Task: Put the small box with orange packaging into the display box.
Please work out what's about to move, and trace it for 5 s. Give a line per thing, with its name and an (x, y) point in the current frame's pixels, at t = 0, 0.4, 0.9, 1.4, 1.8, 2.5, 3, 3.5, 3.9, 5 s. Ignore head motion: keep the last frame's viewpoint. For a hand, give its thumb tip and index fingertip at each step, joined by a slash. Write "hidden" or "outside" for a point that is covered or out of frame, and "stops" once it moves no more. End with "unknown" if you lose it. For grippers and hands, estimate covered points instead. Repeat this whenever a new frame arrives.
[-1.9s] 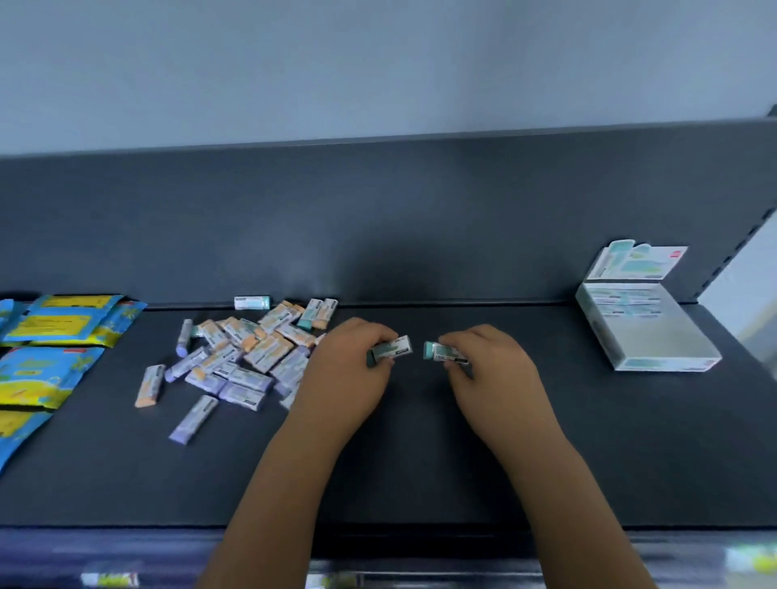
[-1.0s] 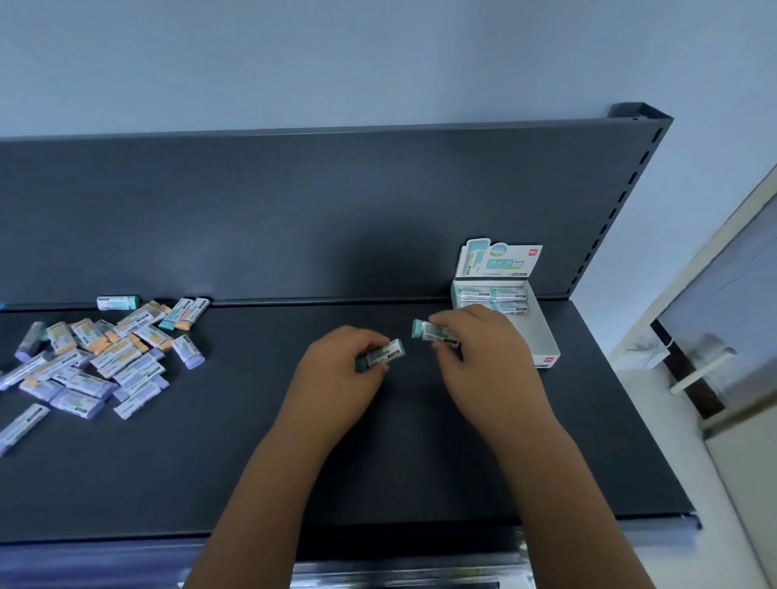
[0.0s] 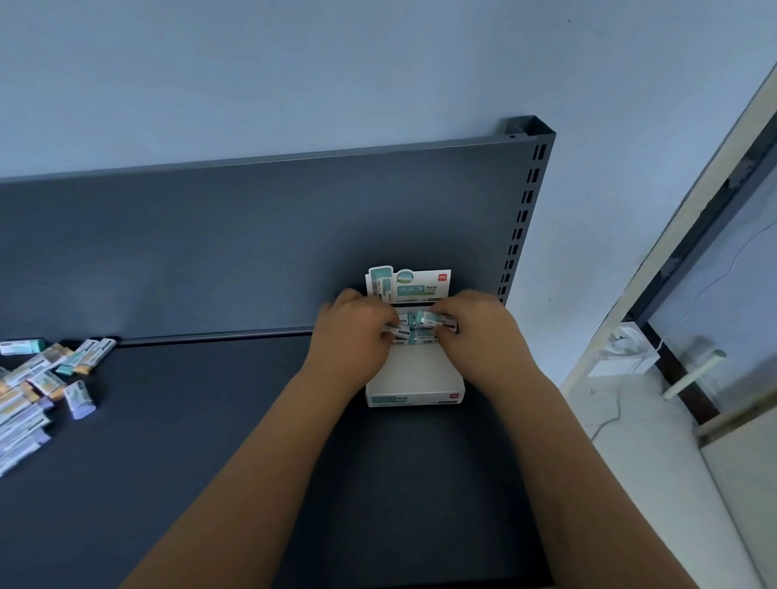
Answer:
small teal and white box: (436, 319) (428, 324) (423, 327) (423, 326) (421, 325) (427, 324) (423, 327) (423, 327) (423, 327) hidden
left hand: (378, 336)/(391, 324) (376, 334)/(388, 327) (384, 336)/(385, 331) (366, 350)/(374, 347) (369, 341)/(378, 339) (390, 339)/(383, 340) (318, 382)/(297, 345) (253, 409)/(242, 370) (182, 412)/(179, 378) outside
right hand: (442, 327)/(433, 309) (442, 328)/(431, 312) (437, 331)/(431, 326) (438, 329)/(437, 327) (444, 340)/(440, 334) (426, 341)/(432, 338) (327, 387)/(360, 337) (261, 409)/(293, 360) (180, 408)/(222, 357) (21, 388)/(45, 370)

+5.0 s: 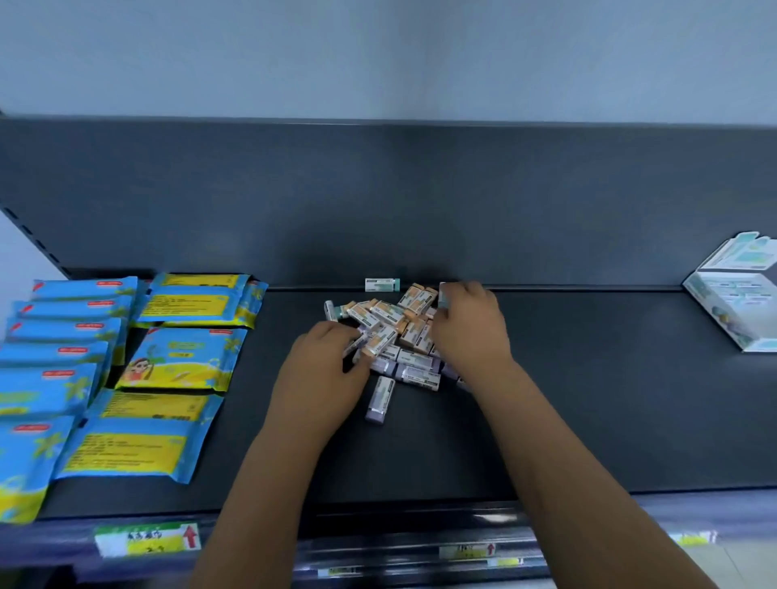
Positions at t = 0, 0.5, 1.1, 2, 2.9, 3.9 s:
small teal and white box: (382, 284) (386, 284) (393, 290) (385, 281) (500, 298) (725, 282)
small teal and white box: hidden (434, 296) (440, 306) (440, 312) (566, 301) (775, 272)
left hand: (365, 354)/(362, 336) (387, 289)/(386, 282) (381, 294)/(383, 293) (392, 283)/(390, 269) (524, 298)/(519, 287) (735, 289)/(740, 281)
right hand: (449, 317)/(446, 305) (461, 314)/(445, 291) (455, 307)/(446, 294) (445, 320)/(446, 310) (573, 311)/(584, 320) outside/(770, 272)

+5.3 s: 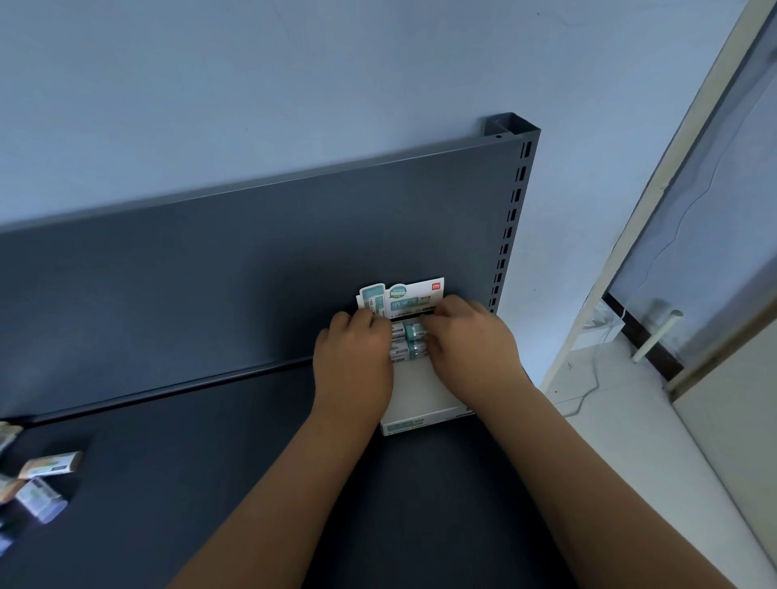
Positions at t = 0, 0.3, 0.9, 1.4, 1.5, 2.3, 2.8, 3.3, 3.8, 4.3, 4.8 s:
left hand: (360, 358)/(372, 349) (358, 360)/(371, 350) (385, 350)/(374, 347) (376, 356)/(376, 344) (375, 357)/(376, 346) (301, 401)/(269, 356) (14, 498)/(30, 450) outside outside outside outside
right hand: (438, 339)/(430, 334) (438, 335)/(436, 334) (426, 337)/(427, 328) (436, 346)/(430, 327) (435, 346)/(429, 328) (328, 392)/(358, 331) (10, 495)/(80, 416) outside outside outside outside

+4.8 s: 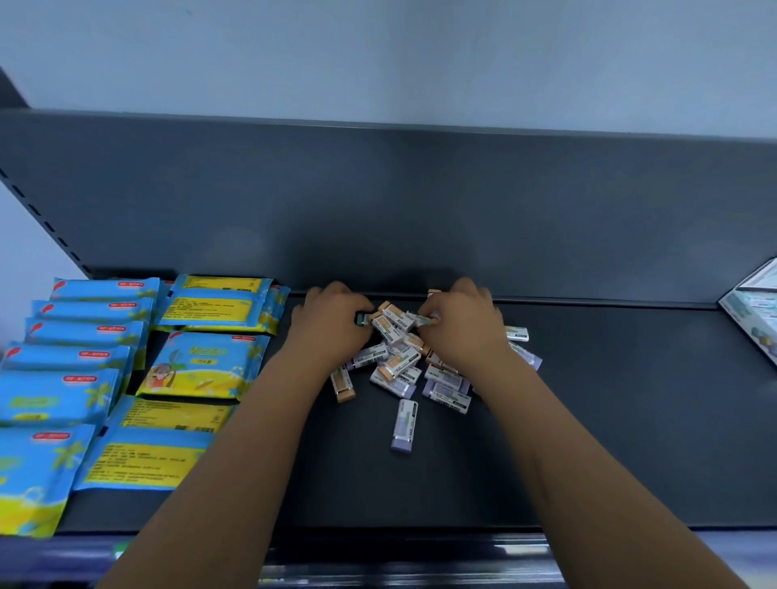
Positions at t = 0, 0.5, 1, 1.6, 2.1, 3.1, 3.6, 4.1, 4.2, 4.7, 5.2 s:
small teal and white box: (367, 318) (367, 305) (373, 326) (393, 347) (437, 337) outside outside (770, 307) stops
small teal and white box: (420, 318) (419, 309) (445, 349) (455, 362) (494, 351) outside outside outside stops
left hand: (372, 324)/(375, 305) (358, 308)/(361, 299) (367, 333)/(369, 315) (396, 357)/(396, 342) (452, 348)/(443, 338) outside outside (775, 311)/(766, 303) (770, 311)/(765, 303) (767, 313)/(769, 306) outside/(759, 309)
right hand: (423, 326)/(419, 312) (426, 320)/(426, 291) (442, 336)/(450, 341) (459, 369)/(449, 353) (499, 361)/(493, 341) outside outside outside outside outside outside

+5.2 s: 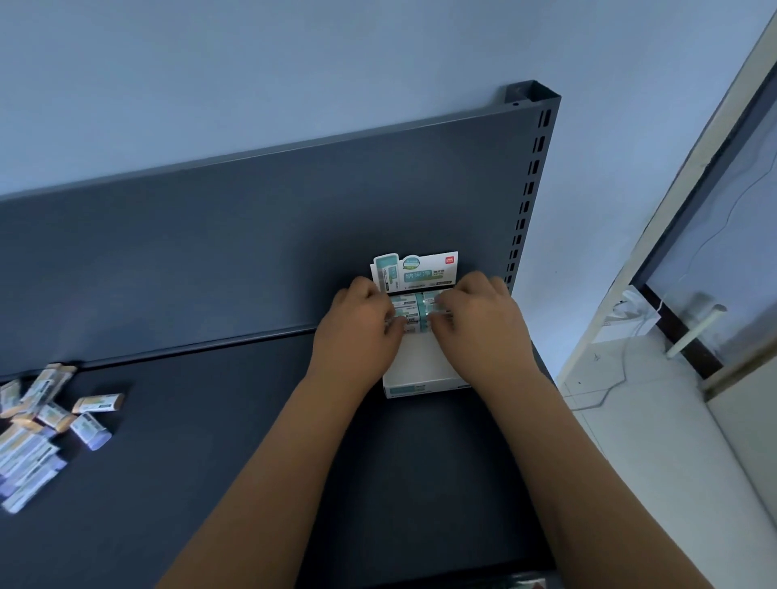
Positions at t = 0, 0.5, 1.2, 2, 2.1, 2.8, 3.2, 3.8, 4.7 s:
left hand: (398, 319)/(385, 318) (345, 363)/(321, 336) outside outside outside outside outside outside outside
right hand: (441, 314)/(445, 305) (364, 349)/(386, 322) outside/(29, 413) outside outside outside outside outside outside

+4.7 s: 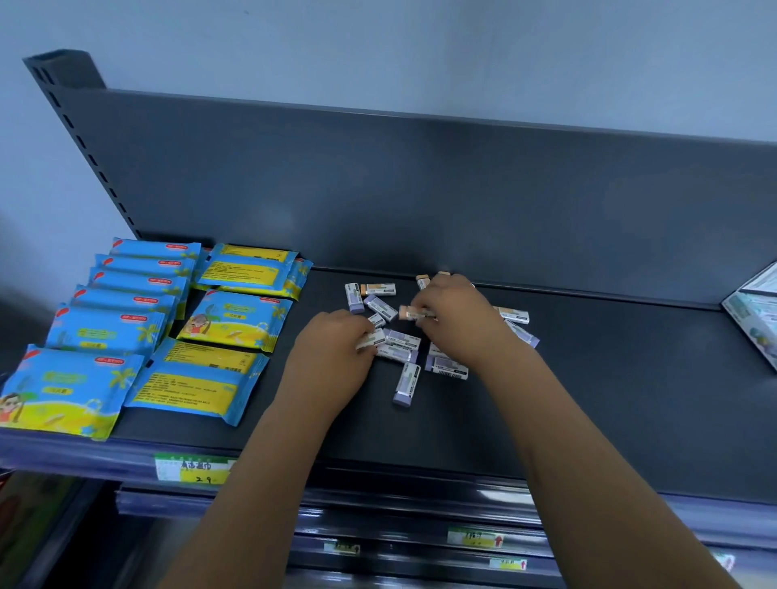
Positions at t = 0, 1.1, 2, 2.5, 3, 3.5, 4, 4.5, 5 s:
small orange and white box: (370, 340) (544, 327) outside outside outside outside outside outside outside
small orange and white box: (416, 313) (618, 334) outside outside outside outside outside outside outside
left hand: (369, 345)/(368, 332) (533, 340)/(546, 321) outside outside outside/(766, 329) outside/(772, 335) outside/(773, 344) outside outside/(756, 318)
right hand: (422, 317)/(414, 311) (621, 347)/(610, 329) outside outside outside outside outside outside outside

